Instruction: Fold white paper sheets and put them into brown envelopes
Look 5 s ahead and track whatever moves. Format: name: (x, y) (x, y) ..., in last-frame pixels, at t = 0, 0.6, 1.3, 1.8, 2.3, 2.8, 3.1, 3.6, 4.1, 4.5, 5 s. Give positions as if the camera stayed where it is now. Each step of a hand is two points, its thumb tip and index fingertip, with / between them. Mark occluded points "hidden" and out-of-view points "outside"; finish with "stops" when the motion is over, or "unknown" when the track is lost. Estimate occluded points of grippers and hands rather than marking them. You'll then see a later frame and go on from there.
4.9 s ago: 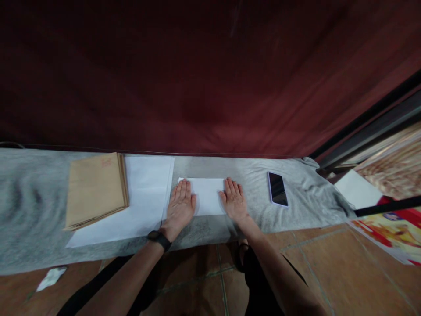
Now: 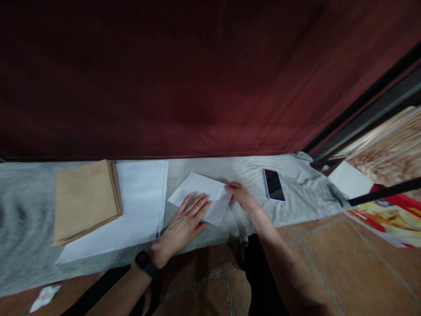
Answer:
left hand: (205, 223)/(212, 206) (189, 220)/(204, 213) (190, 206)/(188, 210) (187, 201)/(184, 209) (187, 193)/(184, 197) (188, 192)/(182, 189) (187, 193)/(183, 189) (207, 200)/(201, 186) (199, 201)/(193, 187) (199, 202)/(192, 188) (195, 202)/(191, 188)
right hand: (222, 187)/(224, 192) (226, 210)/(219, 205) (220, 202)/(221, 209) (218, 199)/(220, 203) (217, 192)/(221, 195) (212, 191)/(212, 183) (198, 202)/(199, 188) (202, 204)/(200, 189) (212, 198)/(213, 185) (219, 200)/(219, 186) (203, 219)/(205, 201)

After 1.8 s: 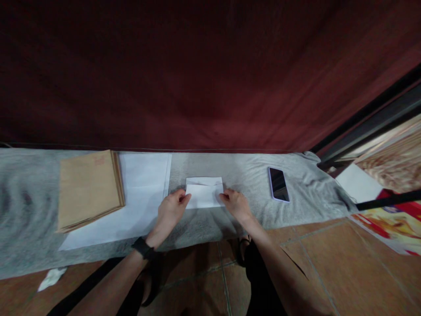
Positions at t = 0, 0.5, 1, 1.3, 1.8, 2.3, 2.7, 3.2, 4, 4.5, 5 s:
left hand: (189, 196)/(186, 204) (189, 188)/(186, 192) (191, 187)/(185, 184) (190, 188)/(186, 184) (209, 196)/(204, 181) (202, 197)/(196, 182) (201, 197)/(195, 183) (197, 197)/(194, 183) (198, 204)/(200, 190) (198, 207)/(202, 193) (199, 208)/(194, 192)
right hand: (221, 195)/(222, 200) (220, 189)/(224, 192) (215, 187)/(215, 179) (200, 197)/(202, 184) (204, 200)/(202, 184) (215, 194)/(216, 181) (221, 196)/(222, 183) (205, 215)/(208, 197) (216, 209)/(219, 194) (204, 206)/(201, 196) (209, 208)/(211, 193)

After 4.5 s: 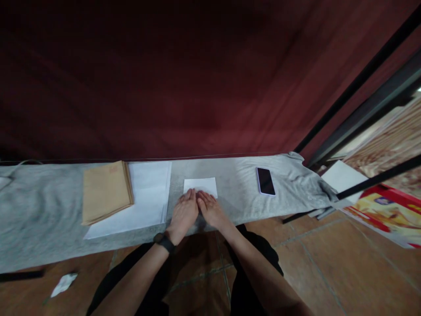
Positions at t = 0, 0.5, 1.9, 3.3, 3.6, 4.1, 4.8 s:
left hand: (193, 202)/(196, 191) (195, 204)/(191, 192) (200, 192)/(200, 182) (189, 192)/(188, 181) (189, 192)/(187, 181) (206, 206)/(205, 193) (200, 208)/(195, 193)
right hand: (199, 201)/(196, 194) (203, 203)/(205, 191) (203, 191)/(204, 183) (198, 202)/(197, 191) (208, 197)/(208, 187) (211, 196)/(211, 186) (213, 193)/(213, 182)

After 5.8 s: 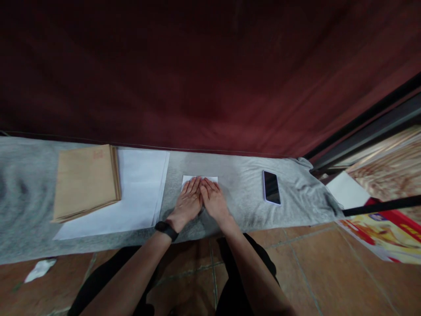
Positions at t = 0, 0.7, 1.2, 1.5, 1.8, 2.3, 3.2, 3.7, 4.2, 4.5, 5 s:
folded white paper sheet: (200, 187) (200, 187) (200, 188) (200, 183) (212, 176) (197, 186) (198, 189) stops
left hand: (200, 196)/(204, 183) (189, 188)/(185, 177) (187, 187)/(187, 180) (189, 184)/(190, 176) (199, 185)/(198, 180) (183, 189)/(181, 173) (183, 189)/(181, 174) (212, 213)/(204, 193) (202, 209)/(190, 189) (202, 208)/(190, 189) (201, 203)/(193, 188)
right hand: (203, 189)/(200, 182) (210, 191)/(217, 180) (210, 191)/(216, 180) (195, 201)/(198, 181) (224, 181)/(211, 174) (216, 190)/(215, 185) (199, 207)/(200, 192) (207, 207)/(204, 193) (210, 205)/(212, 190) (211, 199)/(211, 185) (206, 201)/(206, 187)

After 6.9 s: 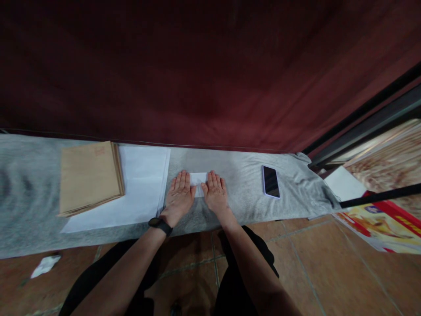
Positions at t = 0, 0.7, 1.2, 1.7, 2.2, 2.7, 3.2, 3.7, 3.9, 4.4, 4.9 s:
left hand: (193, 188)/(188, 175) (208, 192)/(208, 179) (202, 190)/(195, 176) (192, 189)/(185, 176) (198, 189)/(194, 177) (215, 190)/(215, 178) (201, 189)/(195, 175) (197, 192)/(195, 179) (194, 192)/(189, 177) (190, 191)/(183, 178) (185, 190)/(179, 177)
right hand: (203, 185)/(208, 174) (210, 186)/(213, 175) (211, 187)/(214, 176) (219, 188)/(220, 177) (207, 198)/(205, 186) (209, 201)/(206, 189) (213, 191)/(214, 180) (204, 187)/(206, 176) (206, 186)/(209, 175) (213, 186)/(216, 175) (219, 186)/(219, 176)

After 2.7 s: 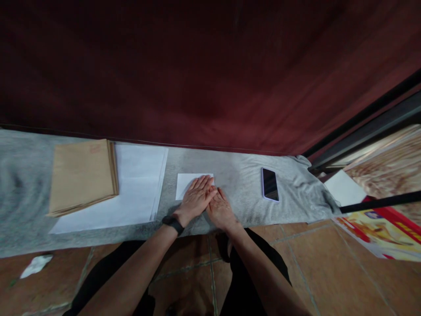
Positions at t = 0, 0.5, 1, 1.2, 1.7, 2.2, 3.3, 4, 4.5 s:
folded white paper sheet: (195, 186) (195, 186) (195, 186) (195, 186) (195, 186) (195, 186) (195, 186) (196, 186) (203, 179)
left hand: (213, 192)/(213, 179) (198, 190)/(192, 176) (194, 193)/(192, 180) (191, 193)/(187, 178) (187, 192)/(180, 179) (182, 191)/(176, 177) (181, 190)/(181, 179) (185, 185)/(177, 170) (194, 186)/(193, 176)
right hand: (206, 203)/(203, 190) (210, 193)/(212, 182) (201, 189)/(204, 178) (203, 187)/(207, 176) (211, 187)/(214, 176) (216, 187)/(217, 177) (201, 196)/(206, 182) (194, 202)/(201, 183) (207, 183)/(196, 183)

